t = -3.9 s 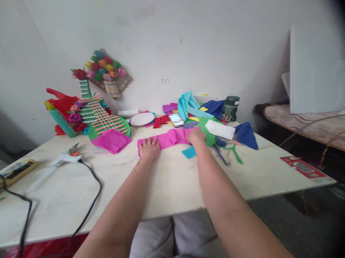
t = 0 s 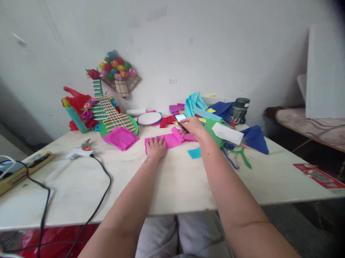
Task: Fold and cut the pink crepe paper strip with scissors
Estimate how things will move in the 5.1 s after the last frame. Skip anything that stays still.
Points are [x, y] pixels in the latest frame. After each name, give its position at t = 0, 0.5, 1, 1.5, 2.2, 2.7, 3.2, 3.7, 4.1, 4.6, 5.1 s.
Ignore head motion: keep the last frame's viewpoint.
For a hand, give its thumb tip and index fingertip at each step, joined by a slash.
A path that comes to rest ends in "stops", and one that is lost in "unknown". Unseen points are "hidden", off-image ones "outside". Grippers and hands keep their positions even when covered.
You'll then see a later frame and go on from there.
black-handled scissors: [181, 125] [170, 135] [172, 138] [171, 138] [170, 141] [173, 142] [173, 142] [163, 128] [160, 129] stops
right hand: [180, 125]/[178, 124] [166, 136]/[167, 136] [169, 137]/[169, 137] [169, 137]/[167, 137] [168, 141]/[167, 143] [169, 140]/[171, 144] [166, 141]/[170, 145] [165, 133]/[166, 131] [164, 132]/[162, 130] stops

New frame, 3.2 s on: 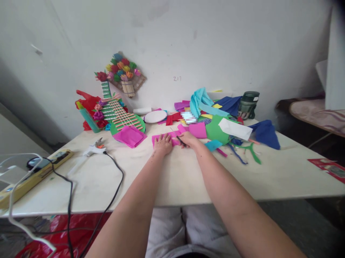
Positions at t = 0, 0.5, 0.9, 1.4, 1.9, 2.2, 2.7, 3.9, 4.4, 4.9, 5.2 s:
black-handled scissors: [180, 139] [169, 125] [166, 126] [166, 127] [166, 128] [167, 127] [167, 127] [170, 122] [176, 121] [182, 137] [181, 141]
right hand: [172, 138]/[177, 142] [172, 131]/[172, 128] [170, 129]/[169, 127] [170, 131]/[168, 127] [171, 131]/[167, 128] [169, 131]/[167, 127] [169, 131]/[166, 128] [171, 126]/[172, 124] [179, 127]/[179, 123] [176, 134]/[180, 138] [173, 136]/[179, 143]

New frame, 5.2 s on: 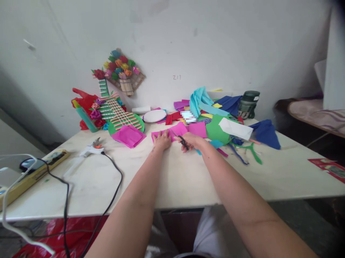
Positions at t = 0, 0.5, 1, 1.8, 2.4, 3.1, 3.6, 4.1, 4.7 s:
left hand: [170, 136]/[169, 130] [170, 135]/[167, 130] [171, 136]/[170, 133] [171, 141]/[171, 135] [171, 140]/[173, 137] [170, 142]/[173, 141] [170, 141]/[172, 137] stops
right hand: [173, 135]/[179, 143] [173, 136]/[179, 145] [174, 138]/[181, 145] [175, 138]/[182, 145] [180, 137]/[185, 145] [177, 140]/[184, 148] [173, 142]/[177, 149] stops

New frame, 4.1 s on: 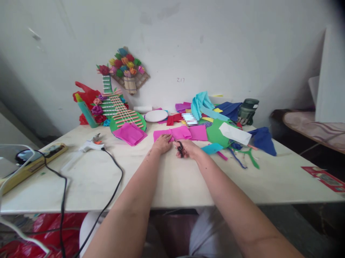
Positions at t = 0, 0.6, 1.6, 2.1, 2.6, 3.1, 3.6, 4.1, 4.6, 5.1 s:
black-handled scissors: [179, 146] [179, 146] [176, 146] [174, 145] [173, 144] stops

